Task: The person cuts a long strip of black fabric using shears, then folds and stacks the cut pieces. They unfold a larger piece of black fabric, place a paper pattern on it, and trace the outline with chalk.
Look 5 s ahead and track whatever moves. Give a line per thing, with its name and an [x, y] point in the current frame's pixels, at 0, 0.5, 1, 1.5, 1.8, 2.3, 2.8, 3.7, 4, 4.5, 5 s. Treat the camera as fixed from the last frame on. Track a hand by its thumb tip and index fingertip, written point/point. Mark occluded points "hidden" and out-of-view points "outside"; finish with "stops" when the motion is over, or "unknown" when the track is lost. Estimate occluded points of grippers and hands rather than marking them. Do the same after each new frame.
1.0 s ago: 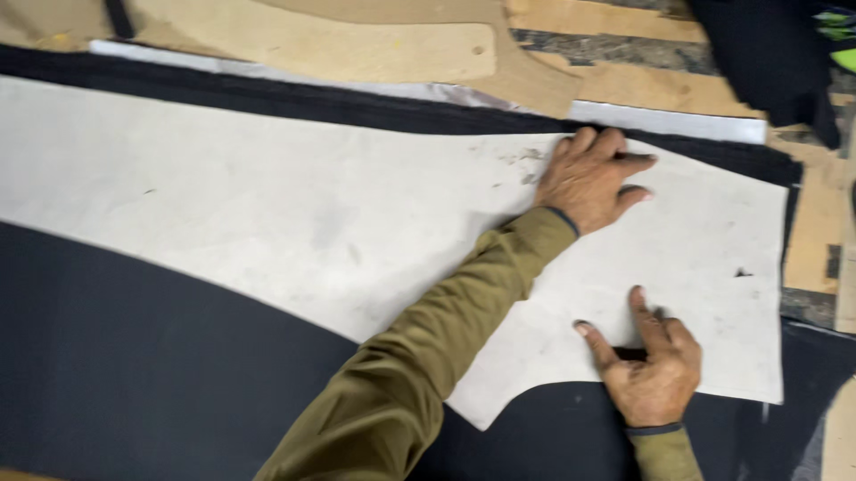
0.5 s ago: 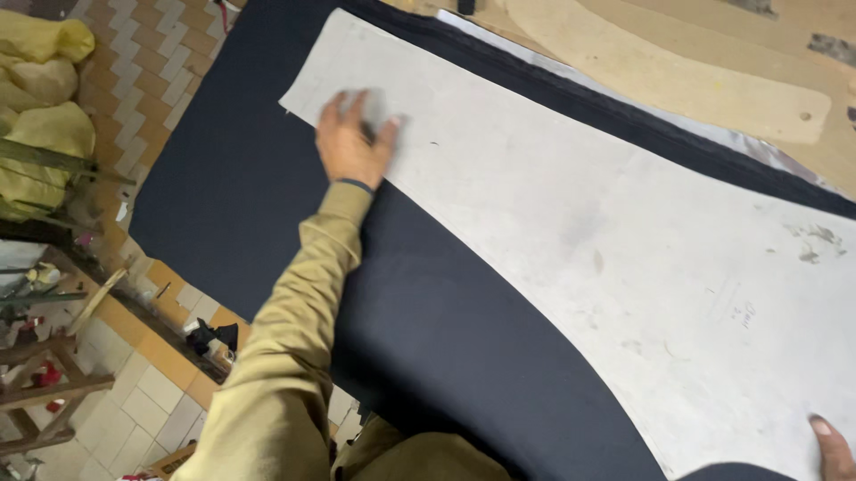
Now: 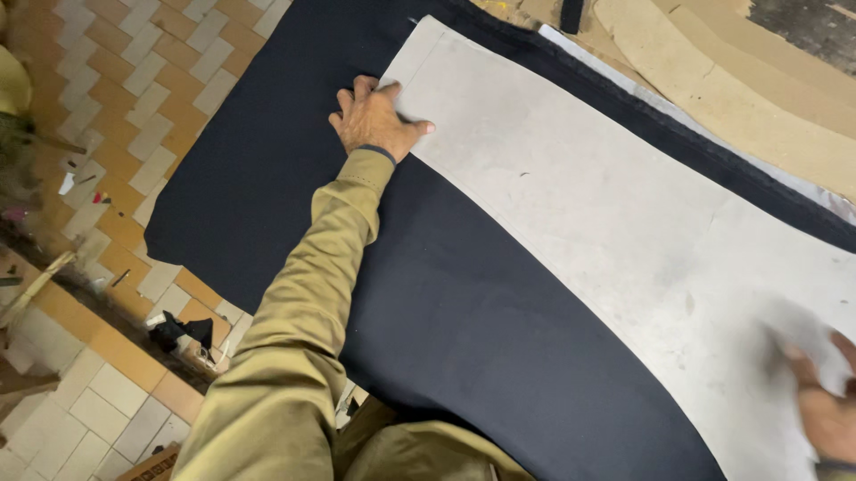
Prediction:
white paper trouser pattern: [695, 261] [703, 265] [713, 257] [710, 258] [700, 281] stops
small white tailor's chalk: hidden hidden hidden hidden hidden [484, 194] [357, 114] [377, 127] [384, 131] [440, 174] [514, 238]
left hand: [432, 131]/[397, 89] [411, 110]/[395, 72] [430, 125]/[433, 97] [408, 108]/[437, 84] [402, 108]/[462, 101] [378, 106]/[456, 110] [390, 95]/[446, 103] [411, 101]/[458, 95] [383, 95]/[453, 106] [381, 97]/[453, 107] [377, 103]/[450, 110]

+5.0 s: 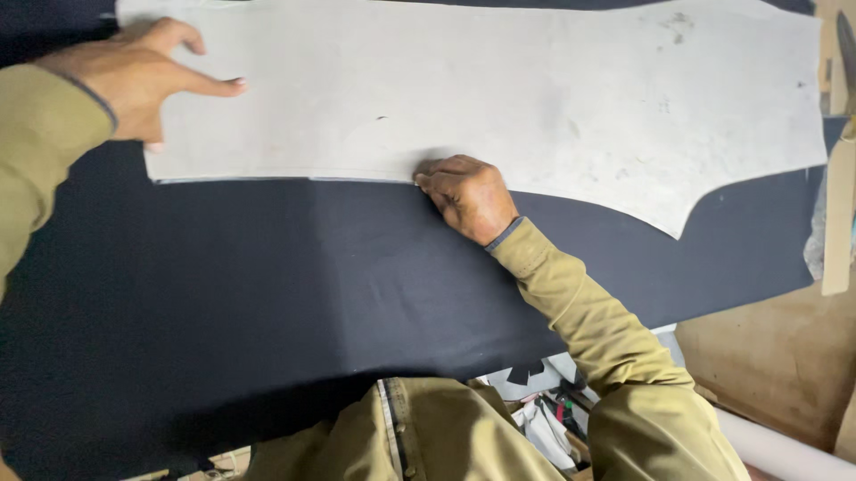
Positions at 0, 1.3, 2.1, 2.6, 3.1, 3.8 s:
small white tailor's chalk: [416, 180] [717, 228] [687, 221] [714, 214] [714, 202] [812, 171]
left hand: [152, 147]/[243, 94] [532, 129]/[547, 100] [663, 227]/[667, 195] stops
right hand: [432, 189]/[421, 181] [717, 227]/[717, 221] [693, 219]/[690, 220] [716, 223]/[720, 214] [719, 208]/[721, 200] [814, 181]/[818, 171]

